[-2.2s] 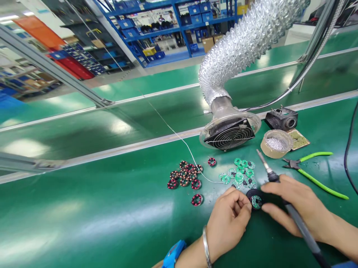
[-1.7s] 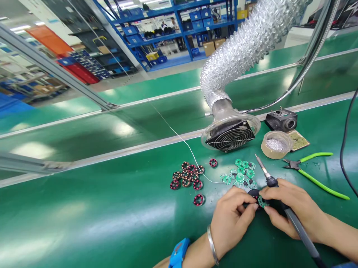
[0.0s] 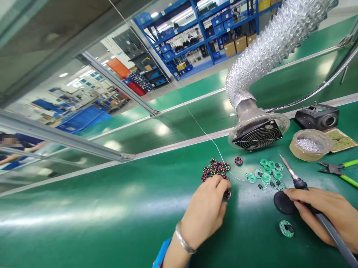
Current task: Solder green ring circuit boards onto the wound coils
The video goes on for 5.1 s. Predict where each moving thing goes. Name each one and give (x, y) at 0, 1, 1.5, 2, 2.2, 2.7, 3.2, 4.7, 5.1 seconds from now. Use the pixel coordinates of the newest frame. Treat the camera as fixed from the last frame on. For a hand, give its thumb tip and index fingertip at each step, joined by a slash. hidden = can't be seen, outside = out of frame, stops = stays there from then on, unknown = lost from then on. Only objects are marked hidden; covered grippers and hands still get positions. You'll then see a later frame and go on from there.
soldering iron: (317, 212) (320, 214) (308, 218) (313, 208) (306, 212) (311, 209) (313, 207) (308, 213) (309, 212)
coil with green ring board: (286, 229) (286, 229) (286, 229) (286, 229) (286, 229) (286, 229) (286, 229) (271, 203) (277, 213)
red and black wound coil: (227, 194) (282, 202) (279, 198) (282, 199) (282, 199) (283, 201) (288, 199) hidden hidden
left hand: (222, 203)/(233, 191) (283, 209)/(287, 197) (282, 208)/(280, 194) (268, 191)/(265, 196) (274, 203)/(280, 203) (262, 183)/(265, 179) (273, 202)/(283, 206) (264, 198)/(271, 200) (271, 217)/(272, 213)
right hand: (300, 206)/(288, 196) (303, 202)/(290, 196) (291, 208)/(284, 205) (295, 205)/(284, 193) (291, 205)/(279, 194) (297, 207)/(284, 191) (288, 204)/(283, 188) (295, 206)/(276, 196) (296, 207)/(277, 196)

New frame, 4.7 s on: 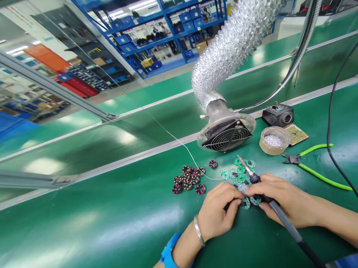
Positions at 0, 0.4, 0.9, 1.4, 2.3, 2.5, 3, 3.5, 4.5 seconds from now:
soldering iron: (275, 206) (275, 205) (276, 206) (276, 204) (279, 207) (278, 214) (303, 211) (303, 231) (298, 211)
coil with green ring board: (245, 203) (251, 211) (253, 214) (264, 239) stops
left hand: (238, 200)/(244, 200) (246, 217)/(247, 213) (264, 222)/(252, 214) (283, 263)/(260, 228) (247, 204)/(251, 206) stops
right hand: (265, 201)/(248, 196) (266, 201)/(248, 195) (267, 203)/(249, 197) (268, 204)/(250, 195) (264, 203)/(252, 199) (265, 207)/(251, 206) (284, 208)/(268, 191) (288, 225)/(274, 223) (280, 207)/(266, 196)

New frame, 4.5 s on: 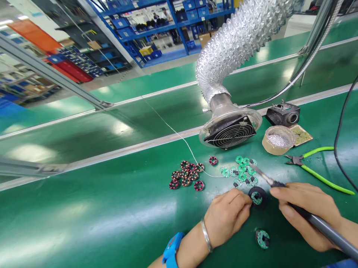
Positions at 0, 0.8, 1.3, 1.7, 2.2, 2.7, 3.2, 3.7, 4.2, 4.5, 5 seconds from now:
soldering iron: (307, 214) (282, 206) (281, 208) (279, 207) (279, 208) (277, 210) (286, 211) (312, 222) (309, 223) (315, 223) (314, 210)
left hand: (248, 205)/(252, 207) (255, 209)/(257, 208) (254, 207)/(256, 208) (252, 203)/(256, 208) (249, 205)/(251, 208) (249, 202)/(250, 210) (245, 203)/(248, 209) (248, 204)/(250, 209) (247, 204)/(249, 210) (247, 204)/(249, 210) (250, 211)/(250, 198)
right hand: (285, 209)/(272, 198) (263, 196)/(251, 193) (263, 197)/(251, 196) (264, 199)/(249, 194) (265, 199)/(250, 197) (263, 201)/(248, 197) (269, 202)/(254, 195) (294, 228)/(281, 222) (295, 223)/(281, 221) (300, 226)/(285, 220) (297, 205)/(284, 194)

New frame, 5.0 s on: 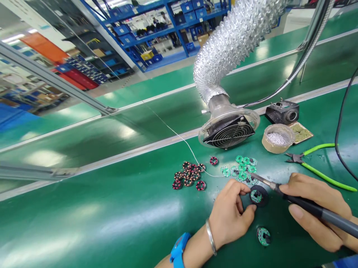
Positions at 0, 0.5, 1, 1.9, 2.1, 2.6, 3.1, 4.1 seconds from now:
soldering iron: (311, 207) (285, 205) (282, 210) (308, 219) (306, 219) (309, 220) (308, 215) (287, 202)
left hand: (251, 209)/(250, 197) (255, 209)/(254, 191) (252, 201)/(255, 206) (247, 205)/(250, 209) (246, 205)/(250, 209) (247, 205)/(250, 209) (245, 206)/(250, 209) (253, 201)/(257, 203)
right hand: (295, 203)/(281, 192) (265, 195)/(256, 193) (266, 199)/(253, 198) (292, 222)/(279, 217) (293, 224)/(278, 218) (296, 223)/(281, 219) (296, 219)/(279, 209) (268, 201)/(258, 193)

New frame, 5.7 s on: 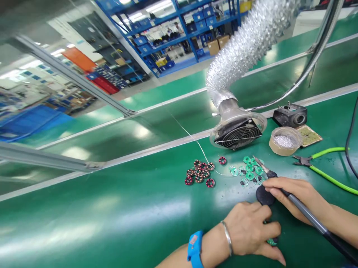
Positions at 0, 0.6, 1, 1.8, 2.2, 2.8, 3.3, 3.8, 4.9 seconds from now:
soldering iron: (291, 198) (290, 189) (290, 185) (294, 198) (295, 199) (296, 199) (287, 196) (278, 201) (292, 197)
coil with green ring board: (272, 240) (178, 124) (181, 128) stops
green ring circuit board: (265, 222) (174, 124) (176, 130) stops
green ring circuit board: hidden hidden hidden hidden hidden hidden hidden (244, 184) (270, 192)
left hand: (289, 266)/(274, 230) (191, 129)/(187, 129) (182, 132)/(180, 130) (269, 201)/(263, 192) (274, 208)/(263, 190) (260, 203)/(260, 198) (245, 184)/(249, 190) (241, 188)/(243, 184) (265, 208)/(274, 213)

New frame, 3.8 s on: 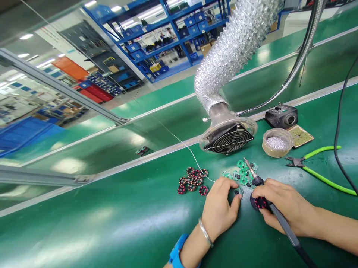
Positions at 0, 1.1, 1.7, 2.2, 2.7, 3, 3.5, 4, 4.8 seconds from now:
soldering iron: (272, 207) (286, 204) (276, 211) (279, 207) (283, 216) (282, 217) (310, 225) (306, 234) (303, 215)
green ring circuit board: (239, 191) (263, 199) (263, 202) (262, 204) (260, 201) (258, 199) (260, 201) stops
left hand: (236, 195)/(237, 190) (259, 216)/(269, 221) (253, 207)/(256, 210) (254, 206)/(256, 209) (254, 203)/(256, 208) (250, 204)/(254, 208) (251, 207)/(257, 209) stops
right hand: (267, 205)/(255, 201) (272, 202)/(259, 196) (265, 208)/(249, 203) (266, 207)/(250, 199) (269, 208)/(255, 206) (269, 209)/(255, 206) (299, 225)/(281, 215) (293, 228)/(279, 227) (283, 206)/(267, 192)

